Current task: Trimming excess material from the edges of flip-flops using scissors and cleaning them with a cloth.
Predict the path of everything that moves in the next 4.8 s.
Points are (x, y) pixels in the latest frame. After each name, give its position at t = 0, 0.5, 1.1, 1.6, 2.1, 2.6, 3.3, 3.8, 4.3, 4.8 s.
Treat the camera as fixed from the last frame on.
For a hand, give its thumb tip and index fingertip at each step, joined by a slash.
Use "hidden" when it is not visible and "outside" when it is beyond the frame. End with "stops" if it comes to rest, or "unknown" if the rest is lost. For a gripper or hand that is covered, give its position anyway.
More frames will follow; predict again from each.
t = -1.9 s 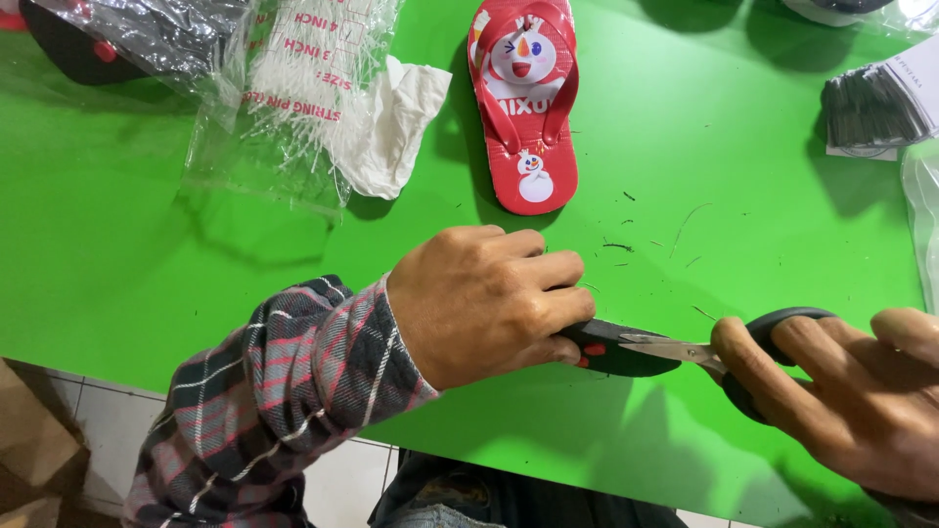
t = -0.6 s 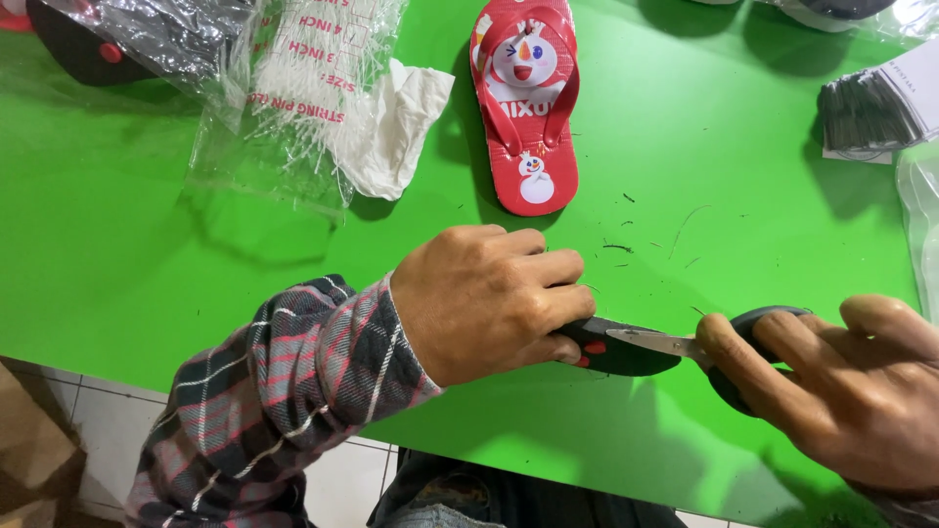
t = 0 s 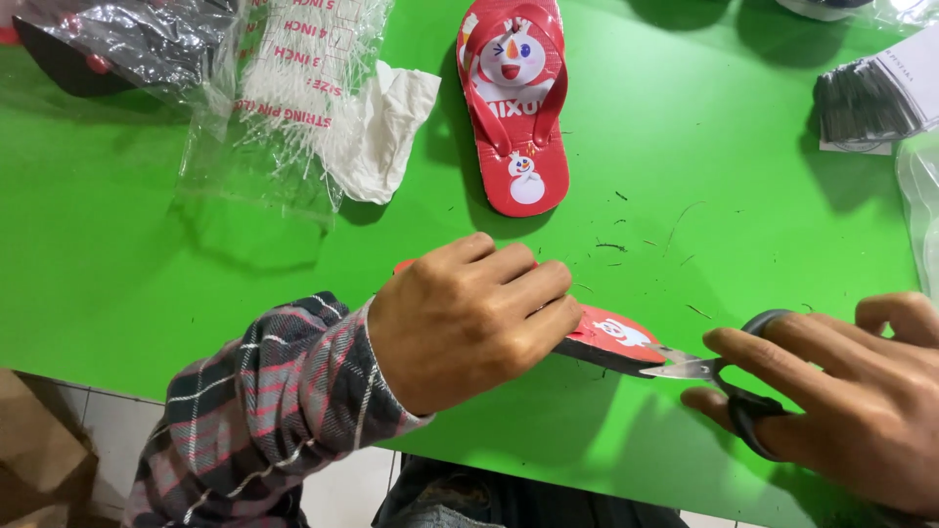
red flip-flop with snowman print and black sole: (550, 320) (551, 315) (550, 314) (545, 318) (545, 319) (543, 318) (540, 318) (539, 317) (537, 270) (554, 249)
black-handled scissors: (716, 373) (705, 381) (698, 378) (682, 376) (679, 376) (675, 374) (669, 372) (666, 373) (733, 302) (734, 300)
left hand: (574, 290)/(535, 321) (551, 294)/(531, 329) (552, 294)/(532, 329) (554, 297)/(528, 331) (554, 297)/(528, 331) (557, 295)/(532, 330) (560, 295)/(528, 330) (564, 293)/(529, 329) (574, 288)/(586, 237) (578, 270)/(564, 211)
right hand: (682, 388)/(717, 341) (697, 392)/(720, 349) (686, 391)/(709, 348) (689, 384)/(699, 345) (694, 374)/(692, 346) (690, 376)/(684, 344) (709, 370)/(678, 340) (678, 373)/(674, 340) (681, 336)/(721, 272) (689, 305)/(731, 282)

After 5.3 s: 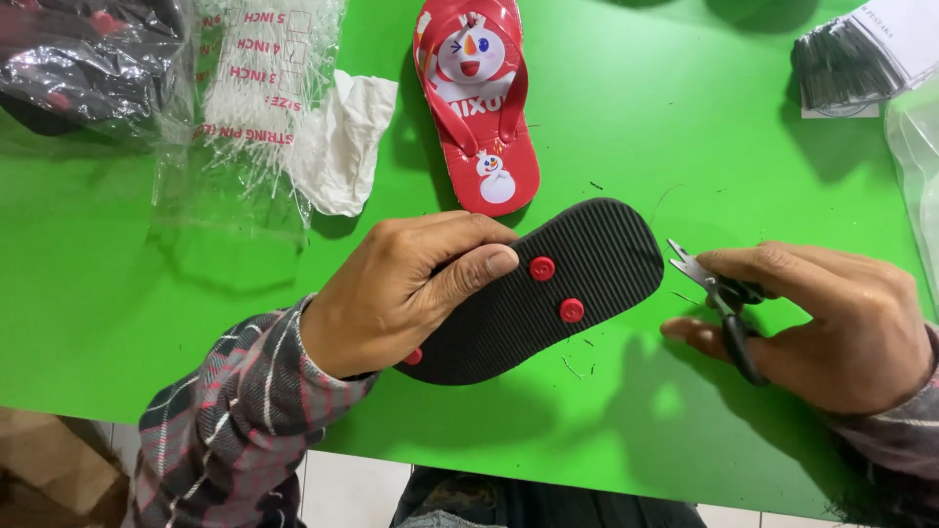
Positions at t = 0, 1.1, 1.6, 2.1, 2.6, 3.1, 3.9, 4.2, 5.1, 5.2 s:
red flip-flop with snowman print and black sole: (525, 296) (596, 369) (595, 381) (596, 398) (585, 390) (583, 391) (565, 385) (556, 381) (548, 354) (548, 353)
black-handled scissors: (719, 299) (725, 340) (705, 334) (715, 345) (708, 344) (705, 345) (704, 342) (702, 336) (711, 331) (709, 333)
left hand: (509, 260)/(520, 256) (570, 373)/(588, 214) (570, 387)/(591, 268) (569, 404)/(590, 287) (566, 391)/(579, 305) (567, 387)/(581, 301) (558, 378)/(584, 293) (561, 374)/(585, 300) (549, 344)/(555, 313) (549, 346)/(560, 312)
right hand: (671, 342)/(697, 266) (666, 367)/(665, 278) (660, 366)/(682, 305) (657, 369)/(705, 326) (660, 371)/(703, 320) (659, 381)/(697, 323) (660, 398)/(681, 319) (656, 384)/(685, 315) (665, 389)/(692, 311) (661, 384)/(695, 309)

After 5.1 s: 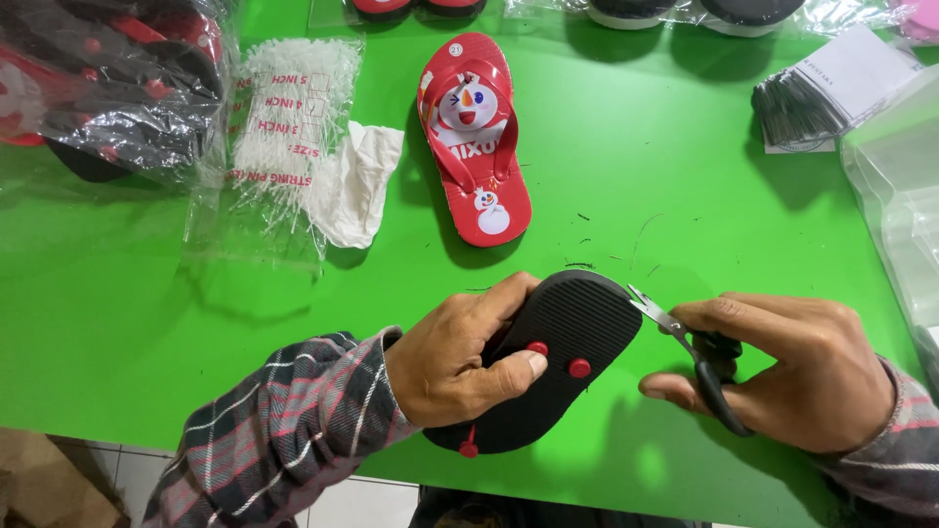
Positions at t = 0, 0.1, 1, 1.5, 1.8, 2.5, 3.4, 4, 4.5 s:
red flip-flop with snowman print and black sole: (538, 367) (539, 366) (536, 367) (535, 368) (535, 370) (534, 376) (527, 381) (523, 384) (522, 386)
black-handled scissors: (691, 346) (690, 348) (690, 351) (692, 350) (684, 355) (683, 357) (673, 357) (678, 358) (671, 361)
left hand: (538, 357)/(545, 330) (539, 359)/(550, 329) (537, 356)/(554, 326) (534, 359)/(554, 328) (537, 360)/(556, 326) (540, 368)/(557, 337) (535, 379)/(541, 348) (532, 381)/(549, 346) (533, 387)/(546, 353)
right hand: (652, 402)/(673, 328) (648, 398)/(675, 326) (648, 387)/(681, 337) (648, 406)/(676, 332) (635, 389)/(676, 335) (635, 405)/(663, 335) (628, 402)/(661, 337) (634, 383)/(671, 342) (625, 403)/(666, 346)

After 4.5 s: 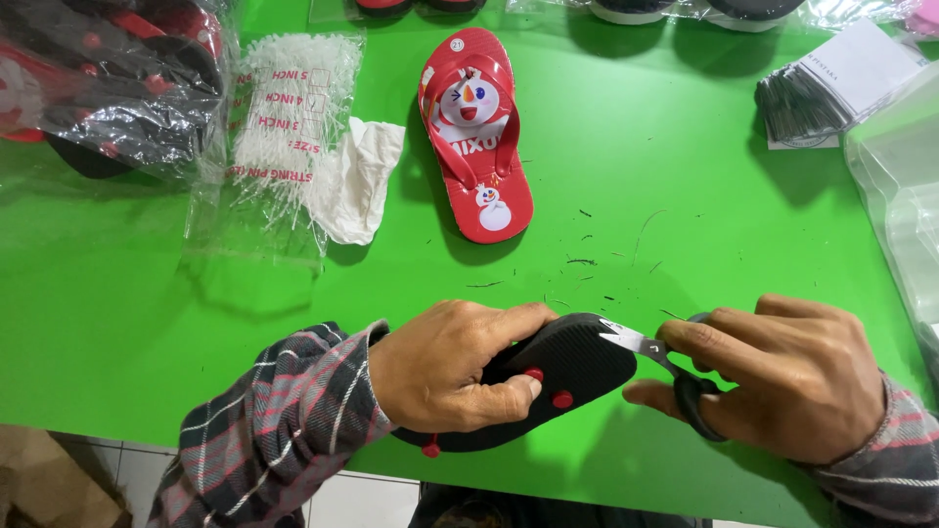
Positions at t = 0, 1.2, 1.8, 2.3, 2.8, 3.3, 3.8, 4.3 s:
red flip-flop with snowman print and black sole: (522, 384) (518, 391) (514, 396) (505, 403) (505, 404) (505, 407) stops
black-handled scissors: (672, 359) (670, 368) (672, 370) (670, 376) (672, 377) (670, 384) stops
left hand: (534, 385)/(547, 351) (530, 395)/(551, 357) (529, 403)/(557, 365) (523, 407)/(537, 377) (521, 410)/(538, 382) (520, 417)/(539, 391) (518, 420)/(547, 392) (521, 422)/(550, 395)
right hand: (626, 402)/(668, 344) (628, 420)/(655, 351) (637, 419)/(657, 351) (640, 412)/(664, 355) (648, 419)/(666, 364) (644, 431)/(663, 365) (661, 413)/(671, 363) (661, 412)/(669, 370)

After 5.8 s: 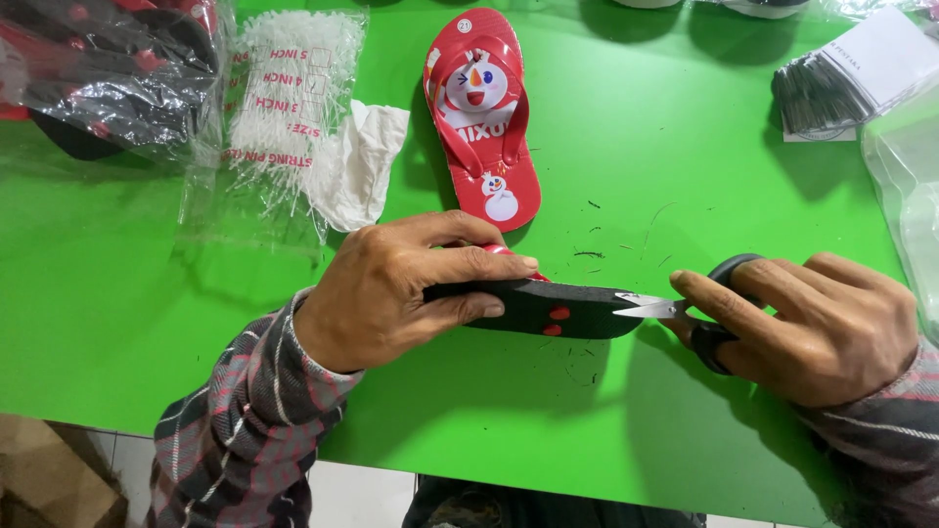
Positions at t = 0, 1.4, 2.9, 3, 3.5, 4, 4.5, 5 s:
black-handled scissors: (693, 309) (689, 319) (694, 322) (695, 321) (692, 323) (685, 332) (688, 330) (692, 317)
left hand: (502, 301)/(529, 261) (502, 304)/(530, 271) (505, 309)/(532, 276) (506, 310)/(535, 280) (510, 310)/(535, 280) (510, 314)/(536, 288) (512, 316)/(538, 289) (481, 327)/(530, 271)
right hand: (694, 311)/(680, 273) (716, 314)/(694, 287) (698, 332)/(705, 294) (682, 336)/(698, 293) (703, 324)/(700, 292) (669, 342)/(687, 301) (698, 334)/(695, 302) (679, 312)/(692, 285)

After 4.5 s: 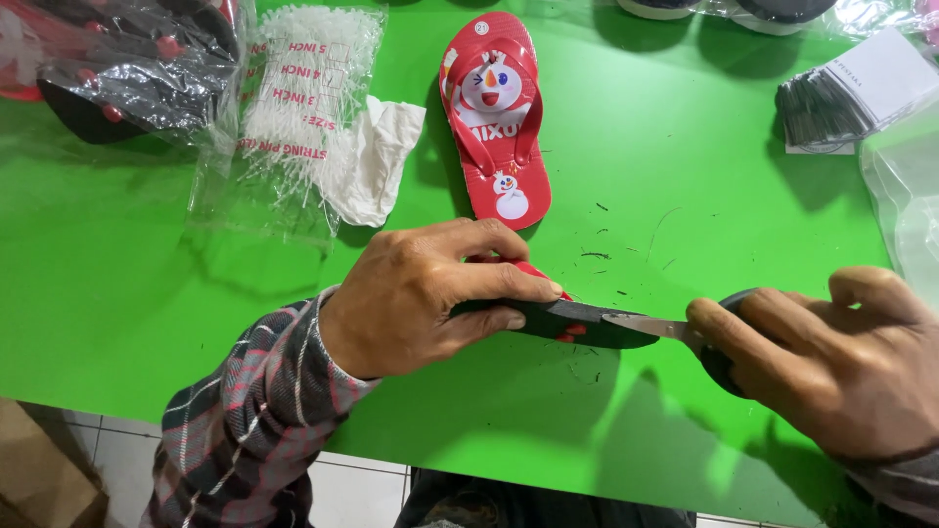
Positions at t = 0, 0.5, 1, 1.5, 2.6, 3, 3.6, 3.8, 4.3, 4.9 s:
red flip-flop with snowman print and black sole: (531, 311) (525, 289) (527, 290) (527, 290) (563, 293) (568, 289) (556, 297) (553, 294) (551, 295) (560, 287)
black-handled scissors: (693, 333) (696, 321) (688, 332) (688, 332) (753, 318) (745, 322) (709, 374) (735, 357) (711, 351) (744, 337)
left hand: (524, 312)/(552, 287) (490, 324)/(544, 268) (495, 330)/(526, 294) (497, 328)/(526, 295) (546, 328)/(540, 347) (595, 300)/(603, 295) (588, 299)/(590, 288) (587, 293)/(586, 285) (585, 304)/(573, 291) (581, 288)/(559, 266)
right hand: (703, 337)/(700, 306) (683, 316)/(697, 289) (709, 339)/(685, 295) (721, 345)/(693, 296) (705, 358)/(694, 303) (713, 363)/(695, 305) (664, 380)/(658, 326) (673, 366)/(696, 339) (662, 386)/(686, 318) (683, 369)/(699, 309)

